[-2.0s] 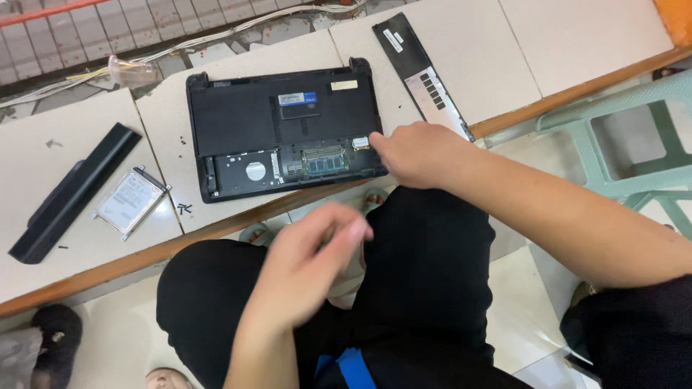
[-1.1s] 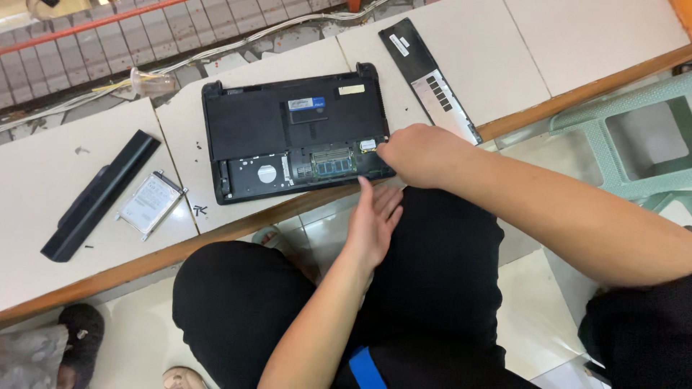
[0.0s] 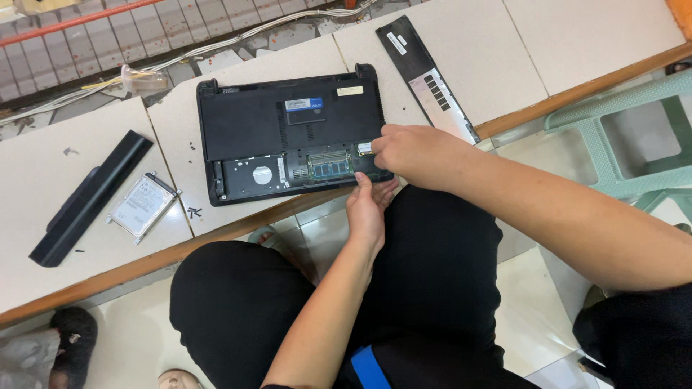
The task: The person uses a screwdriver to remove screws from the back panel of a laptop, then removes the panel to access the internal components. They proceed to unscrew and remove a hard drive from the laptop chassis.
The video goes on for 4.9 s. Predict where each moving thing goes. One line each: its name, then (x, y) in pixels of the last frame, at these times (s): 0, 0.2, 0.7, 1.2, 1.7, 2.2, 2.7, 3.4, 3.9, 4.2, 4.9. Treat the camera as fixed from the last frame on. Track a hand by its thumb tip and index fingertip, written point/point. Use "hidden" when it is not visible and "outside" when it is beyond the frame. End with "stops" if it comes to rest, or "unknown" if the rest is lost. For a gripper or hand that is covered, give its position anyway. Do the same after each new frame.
black laptop: (293, 135) (293, 135) (293, 135) (293, 135) (293, 135) (293, 135) (299, 136) (298, 117) (283, 100) stops
teal screwdriver with red cap: hidden hidden hidden hidden hidden (433, 93) (397, 136) (410, 135) (420, 139) stops
left hand: (357, 171)/(382, 179) (360, 170)/(384, 178) (384, 179)/(384, 180) (384, 178)/(384, 182) (384, 178)/(384, 181) (374, 211)/(373, 214) (225, 164)/(208, 165) (211, 169)/(197, 156) (188, 175)/(165, 156) stops
right hand: (405, 159)/(395, 166) (408, 157)/(396, 165) (408, 160)/(396, 167) (406, 165)/(392, 161) (405, 164)/(390, 153) (436, 91)/(418, 83) (387, 128)/(383, 140) (399, 120)/(399, 108) (409, 114)/(410, 88) stops

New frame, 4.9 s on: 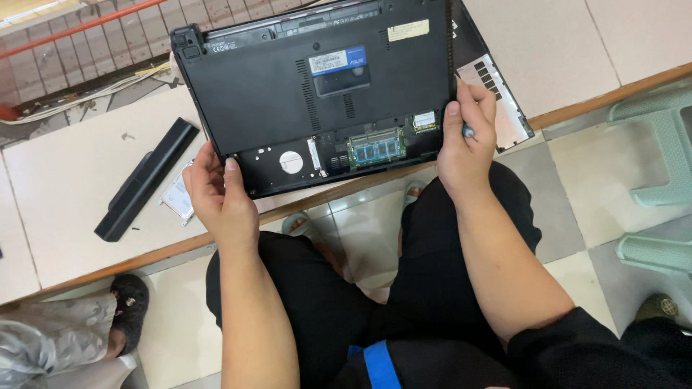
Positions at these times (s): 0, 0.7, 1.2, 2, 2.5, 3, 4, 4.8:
black laptop: (322, 92) (322, 91) (321, 89) (346, 97) (348, 117) (353, 127) (344, 136) (345, 133)
teal screwdriver with red cap: (467, 130) (469, 134) (471, 138) (487, 117) (483, 104) (473, 106) (542, 94) (451, 118)
left hand: (230, 164)/(209, 145) (228, 163)/(205, 144) (226, 164)/(201, 145) (240, 185)/(229, 153) (281, 194)/(259, 161) (300, 203)/(280, 170) (267, 201)/(238, 172) (260, 174)/(257, 164)
right hand: (455, 103)/(457, 75) (459, 105)/(462, 75) (463, 107)/(467, 73) (473, 90)/(473, 68) (466, 88)/(459, 74) (459, 94)/(455, 83) (523, 77)/(507, 76) (423, 113)/(431, 112)

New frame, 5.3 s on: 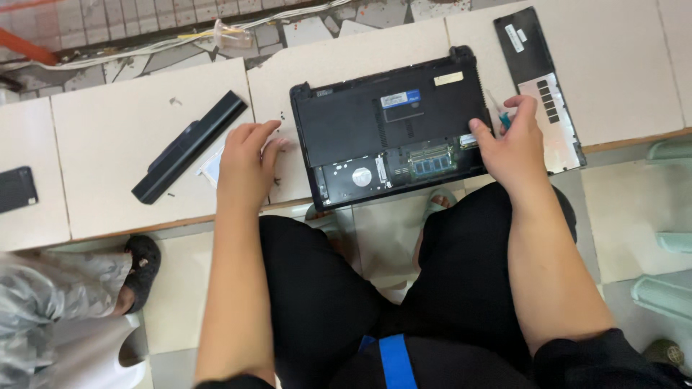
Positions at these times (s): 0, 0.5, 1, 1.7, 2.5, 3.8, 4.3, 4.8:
teal screwdriver with red cap: (505, 119) (436, 130) (402, 136) (397, 139) (391, 143) hidden hidden hidden
left hand: (283, 140)/(279, 129) (402, 216)/(401, 194) (388, 209)/(387, 175) (385, 206)/(381, 196) (312, 172)/(313, 165) (292, 163)/(288, 153) (291, 163)/(289, 153) (412, 208)/(418, 228)
right hand: (476, 131)/(505, 109) (427, 130)/(425, 125) (391, 138)/(396, 144) (398, 149)/(411, 147) (397, 142)/(388, 142) (394, 148)/(383, 139) (406, 144)/(386, 136) (416, 165)/(420, 166)

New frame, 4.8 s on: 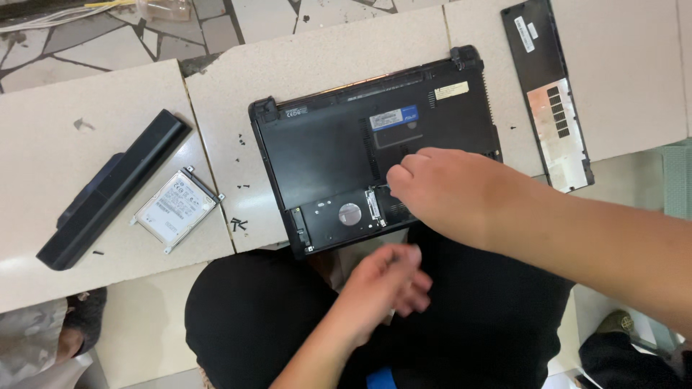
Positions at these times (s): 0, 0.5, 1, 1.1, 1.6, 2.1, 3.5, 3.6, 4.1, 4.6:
left hand: (413, 250)/(419, 269) (389, 222)/(414, 226) stops
right hand: (415, 197)/(420, 197) (414, 204)/(380, 181) (418, 186)/(426, 188) (413, 187)/(425, 191) (417, 197)/(422, 208) (430, 182)/(376, 160) (416, 184)/(392, 172) (400, 188)/(402, 165) (428, 185)/(385, 175) (404, 193)/(393, 163)

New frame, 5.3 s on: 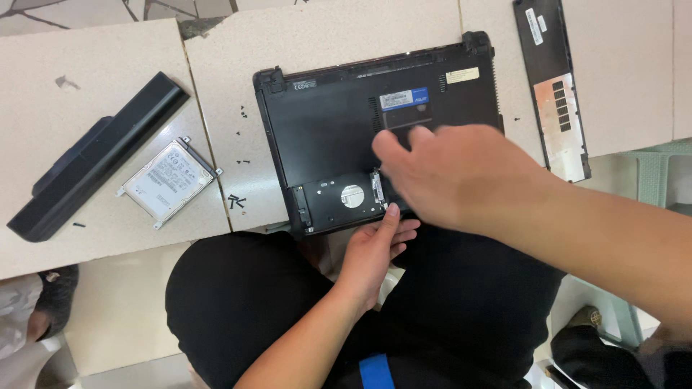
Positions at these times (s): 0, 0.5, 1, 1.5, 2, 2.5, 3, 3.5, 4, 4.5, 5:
teal screwdriver with red cap: hidden hidden hidden hidden (416, 175) (413, 159) (416, 156) (425, 155) (429, 176) (383, 172) (600, 133)
small black screw: hidden hidden hidden hidden hidden hidden (385, 161) (384, 161) (365, 192) hidden hidden
left hand: (394, 205)/(418, 221) (395, 204)/(420, 221) (395, 204)/(419, 220) (395, 204)/(419, 221) (394, 203)/(419, 220) (395, 202)/(419, 218) (397, 200)/(416, 219) (411, 214)/(414, 228) (361, 221)/(337, 200) (228, 198)/(237, 176) (286, 180)/(285, 173)
right hand: (431, 187)/(395, 151) (446, 170)/(400, 162) (420, 174)/(398, 149) (405, 177)/(413, 161) (395, 189)/(386, 168) (401, 166)/(416, 136) (415, 153)/(431, 126) (432, 152)/(453, 123) (448, 165)/(486, 127) (400, 158)/(433, 125) (632, 112)/(688, 95)

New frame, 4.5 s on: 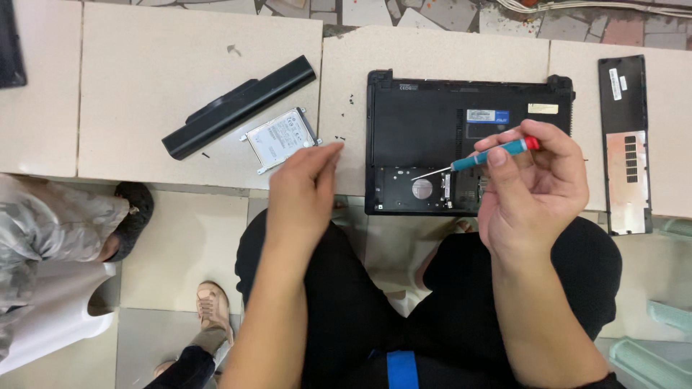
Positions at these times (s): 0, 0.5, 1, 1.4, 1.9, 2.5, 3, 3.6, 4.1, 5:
teal screwdriver with red cap: (476, 160) (675, 170) outside outside outside (629, 192) (578, 166) (543, 173) (547, 173) (553, 171)
left hand: (334, 161)/(344, 147) (379, 161)/(380, 155) (579, 186)/(601, 187) (595, 173)/(597, 169) (578, 182)/(578, 163) (405, 196)/(401, 171) (439, 206)/(464, 195) (438, 208)/(462, 196) (434, 210)/(462, 196) (440, 208)/(464, 197)
right hand: (495, 151)/(530, 128) outside outside outside outside (636, 179)/(636, 180) (579, 160)/(581, 157) (537, 178)/(536, 163) (564, 199)/(546, 198) (563, 179)/(582, 187)

